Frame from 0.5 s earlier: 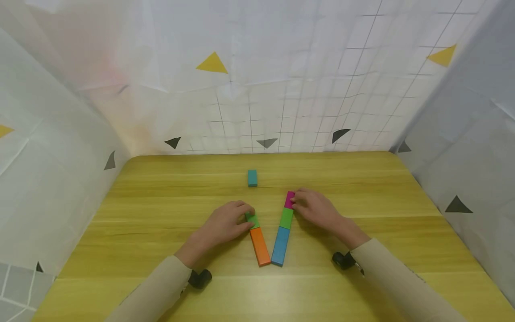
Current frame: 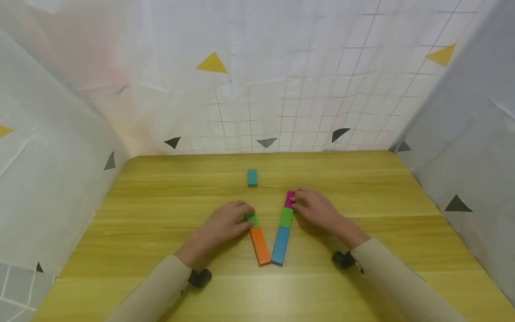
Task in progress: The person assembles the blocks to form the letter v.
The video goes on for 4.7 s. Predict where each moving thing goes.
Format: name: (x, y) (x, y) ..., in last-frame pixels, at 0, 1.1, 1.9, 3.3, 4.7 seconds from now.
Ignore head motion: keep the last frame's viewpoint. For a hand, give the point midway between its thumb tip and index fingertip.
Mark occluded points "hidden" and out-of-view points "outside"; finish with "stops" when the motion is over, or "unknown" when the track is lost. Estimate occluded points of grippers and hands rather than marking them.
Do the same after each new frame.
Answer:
left hand: (260, 220) (258, 216) (248, 197) (260, 180) (259, 188)

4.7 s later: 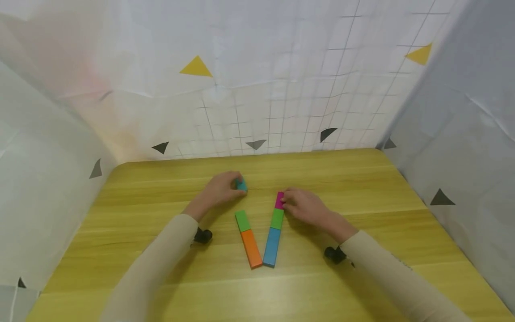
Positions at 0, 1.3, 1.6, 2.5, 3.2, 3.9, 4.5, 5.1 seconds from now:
small teal block: (241, 186) (233, 195) (234, 199) stops
left hand: (249, 189) (241, 199) (243, 202) stops

